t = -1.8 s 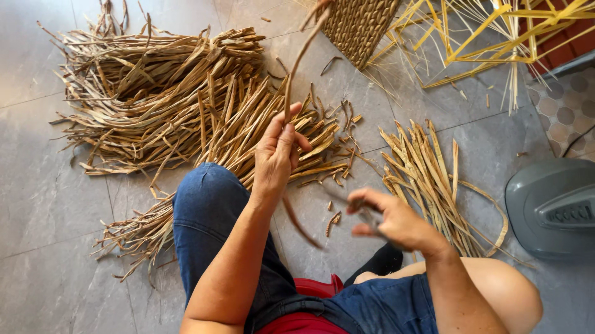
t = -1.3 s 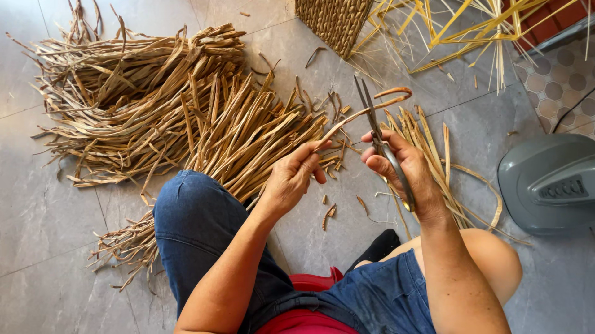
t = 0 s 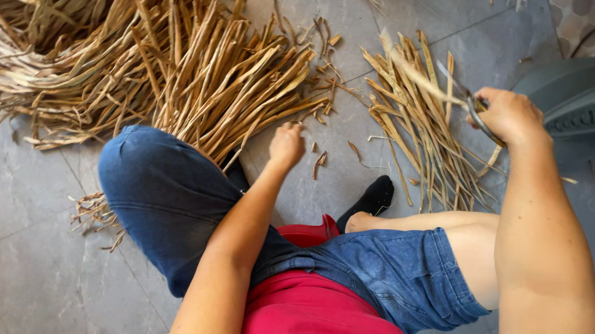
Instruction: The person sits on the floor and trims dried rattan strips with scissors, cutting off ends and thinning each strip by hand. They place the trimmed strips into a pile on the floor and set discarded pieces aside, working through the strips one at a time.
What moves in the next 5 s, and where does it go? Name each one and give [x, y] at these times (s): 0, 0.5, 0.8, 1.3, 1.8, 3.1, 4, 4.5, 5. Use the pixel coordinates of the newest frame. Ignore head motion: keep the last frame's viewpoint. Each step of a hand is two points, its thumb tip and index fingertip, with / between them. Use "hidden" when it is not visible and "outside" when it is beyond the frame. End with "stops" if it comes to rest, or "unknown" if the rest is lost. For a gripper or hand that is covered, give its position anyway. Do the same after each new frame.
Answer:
large metal scissors: [470, 102] [498, 86] [472, 73] [438, 52] outside [438, 39] [424, 60] [404, 58] [336, 84]
wide dried rattan strip: hidden hidden hidden hidden [388, 66] [349, 117] [323, 130] [329, 142] [302, 127]
left hand: [304, 134]/[307, 123] [254, 113]/[246, 102] [251, 110]/[247, 107] [270, 87]/[262, 81] [368, 100]/[366, 104] [347, 91]/[347, 84] [336, 84]/[352, 90] [343, 93]/[346, 92] [294, 55]/[295, 55]
right hand: [466, 123]/[475, 101] [475, 112]/[505, 80] [452, 101]/[477, 66] [418, 79]/[443, 40] [422, 29]/outside [381, 73]/[408, 34] [365, 79]/[395, 44] [360, 80]/[381, 47] [319, 130]/[338, 70]

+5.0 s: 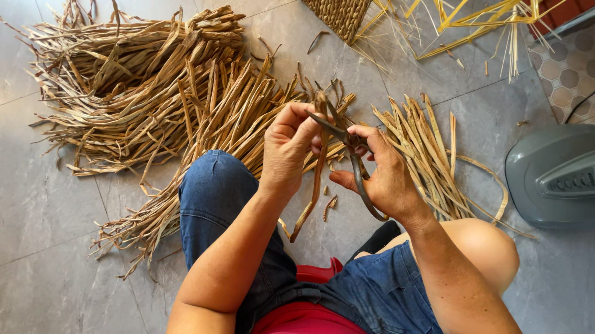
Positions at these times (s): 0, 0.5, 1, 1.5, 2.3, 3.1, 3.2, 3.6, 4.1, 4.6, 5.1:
large metal scissors: [350, 142] [349, 147] [358, 136] [513, 121] [449, 133] [371, 145] [367, 143] [361, 145] [453, 103] [534, 169] [470, 135]
wide dried rattan strip: [319, 176] [323, 175] [327, 186] [435, 133] [251, 138] [331, 122] [331, 122] [349, 152] [429, 113] [483, 191] hidden
left hand: [316, 118]/[317, 118] [327, 122]/[326, 124] [337, 129]/[334, 121] [322, 117]/[341, 108] [200, 80]/[214, 65] [328, 137]/[330, 134] [328, 138]/[330, 135] [353, 157]/[356, 145] [385, 222]/[405, 206] [345, 216]/[346, 200] [294, 124]/[284, 108]
right hand: [333, 179]/[351, 131] [330, 171]/[341, 138] [333, 169]/[334, 151] [497, 120]/[502, 108] [433, 149]/[450, 125] [361, 171]/[365, 136] [360, 167]/[360, 139] [361, 149]/[345, 141] [432, 133]/[442, 108] [520, 190]/[542, 167] [460, 155]/[473, 132]

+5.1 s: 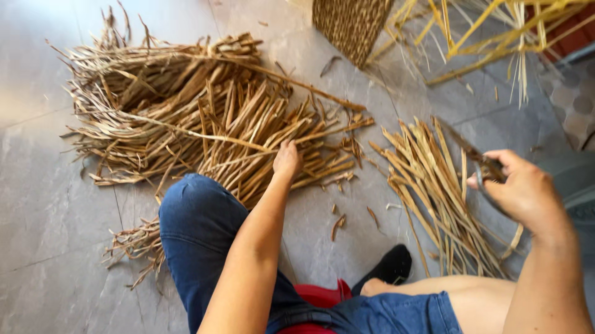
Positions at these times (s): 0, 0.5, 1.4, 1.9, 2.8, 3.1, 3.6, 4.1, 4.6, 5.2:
large metal scissors: [480, 161] [421, 137] [362, 168] [356, 194] [373, 154] [371, 161] [384, 158] [453, 140] [335, 226] [388, 181]
slender dried rattan strip: hidden [327, 134] [334, 107] [321, 158] [345, 197] [344, 199] [345, 186] [404, 169] [301, 153] [318, 117]
left hand: [306, 146]/[297, 130] [322, 140]/[316, 141] [302, 85]/[328, 83] [292, 90]/[305, 77] [350, 136]/[349, 138] [351, 138]/[350, 136] [349, 134]/[348, 129] [370, 146]/[374, 169] [292, 102]/[302, 85] [317, 128]/[329, 118]
right hand: [470, 181]/[482, 159] [416, 156]/[427, 137] [359, 194]/[361, 171] [349, 220]/[349, 188] [352, 184]/[373, 146] [350, 187]/[365, 160] [366, 167]/[367, 165] [408, 157]/[420, 136] [328, 249]/[323, 233] [373, 193]/[371, 167]

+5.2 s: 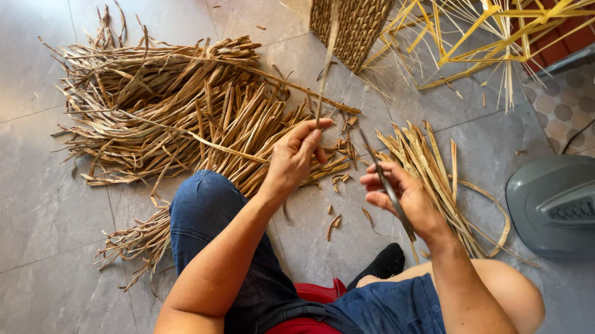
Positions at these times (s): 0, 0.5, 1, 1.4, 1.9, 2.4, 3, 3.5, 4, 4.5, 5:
large metal scissors: [385, 183] [383, 155] [350, 173] [416, 154] [494, 197] [434, 163] [409, 166] [430, 124] [516, 82] [405, 152] [374, 165]
slender dried rattan strip: [318, 121] [346, 145] [351, 193] [413, 182] [447, 204] hidden hidden hidden hidden hidden hidden
long golden-brown rattan strip: [284, 82] [284, 82] [284, 82] [284, 82] [284, 82] [284, 82] [324, 28] [362, 9] outside [473, 194] [383, 172]
left hand: [319, 131]/[330, 121] [340, 161]/[347, 160] [382, 212]/[396, 197] [402, 256]/[426, 250] [361, 237]/[366, 230] [323, 128]/[321, 126] [299, 88]/[303, 70] [346, 57]/[342, 61] [408, 168]/[402, 172] [358, 145]/[369, 130] [350, 138]/[358, 132]
right hand: [371, 195]/[369, 170] [368, 167]/[367, 151] [350, 182]/[341, 174] [400, 169]/[404, 154] [487, 211]/[496, 193] [435, 183]/[442, 159] [427, 182]/[414, 156] [423, 146]/[438, 120] [481, 110]/[480, 87] [377, 174]/[389, 146] [354, 186]/[358, 160]

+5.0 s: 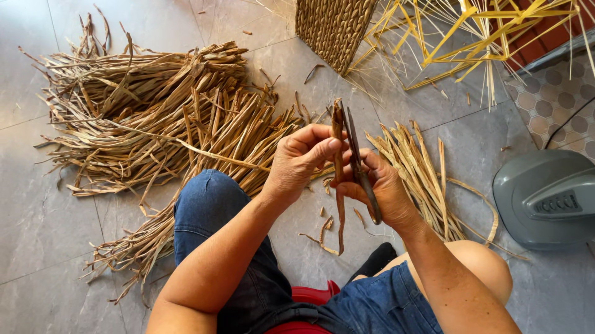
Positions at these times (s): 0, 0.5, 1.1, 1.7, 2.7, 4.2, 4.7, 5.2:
large metal scissors: [358, 167] [356, 159] [357, 169] [376, 156] [339, 224] [429, 138] [389, 149] [417, 136]
long golden-brown rattan strip: [339, 176] [343, 181] [341, 187] [354, 183] [287, 160] [367, 151] [308, 129] [411, 194]
left hand: [333, 142]/[340, 136] [337, 142]/[339, 146] [336, 144]/[336, 150] [361, 189]/[364, 182] [275, 105]/[288, 94] [311, 176]/[311, 174] [307, 154]/[313, 149] [380, 223]/[398, 204]
right hand: [339, 189]/[342, 163] [336, 188]/[354, 150] [336, 187]/[346, 165] [366, 158]/[353, 155] [341, 241]/[335, 224] [405, 154]/[417, 133] [380, 155]/[377, 157] [394, 150]/[402, 137]

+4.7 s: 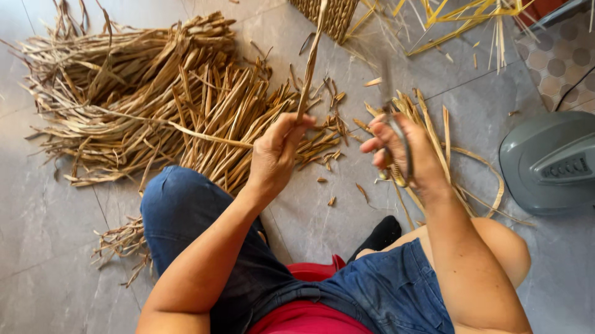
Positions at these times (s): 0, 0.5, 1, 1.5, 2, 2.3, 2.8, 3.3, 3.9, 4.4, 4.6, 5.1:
large metal scissors: [390, 119] [419, 103] [463, 154] [486, 207] [486, 231] [441, 153] [434, 133] [371, 140] [355, 152] [365, 146] [367, 144] [389, 145]
long golden-brown rattan strip: [303, 102] [414, 166] [485, 173] [429, 182] hidden hidden hidden hidden hidden hidden hidden hidden
long pale rattan strip: [200, 135] [200, 135] [200, 135] [217, 140] [242, 146] [331, 157] [388, 197] [343, 179] [339, 178] [332, 181] [340, 187] [342, 183]
left hand: [302, 129]/[308, 123] [382, 198]/[401, 177] [321, 187]/[321, 178] [285, 154]/[280, 152] [300, 127]/[296, 127] [352, 134]/[351, 115] [367, 176]/[376, 168] [336, 139]/[340, 136] [333, 139]/[336, 137] [336, 141]/[337, 137] [364, 166]/[361, 158] [324, 121]/[343, 122]
right hand: [381, 126]/[377, 128] [395, 120]/[403, 106] [469, 163]/[465, 149] [484, 217]/[482, 197] [478, 232]/[483, 230] [428, 162]/[438, 146] [389, 149]/[416, 125] [346, 178]/[369, 130] [332, 189]/[349, 143] [351, 162]/[352, 151] [361, 154]/[348, 147] [362, 170]/[360, 152]

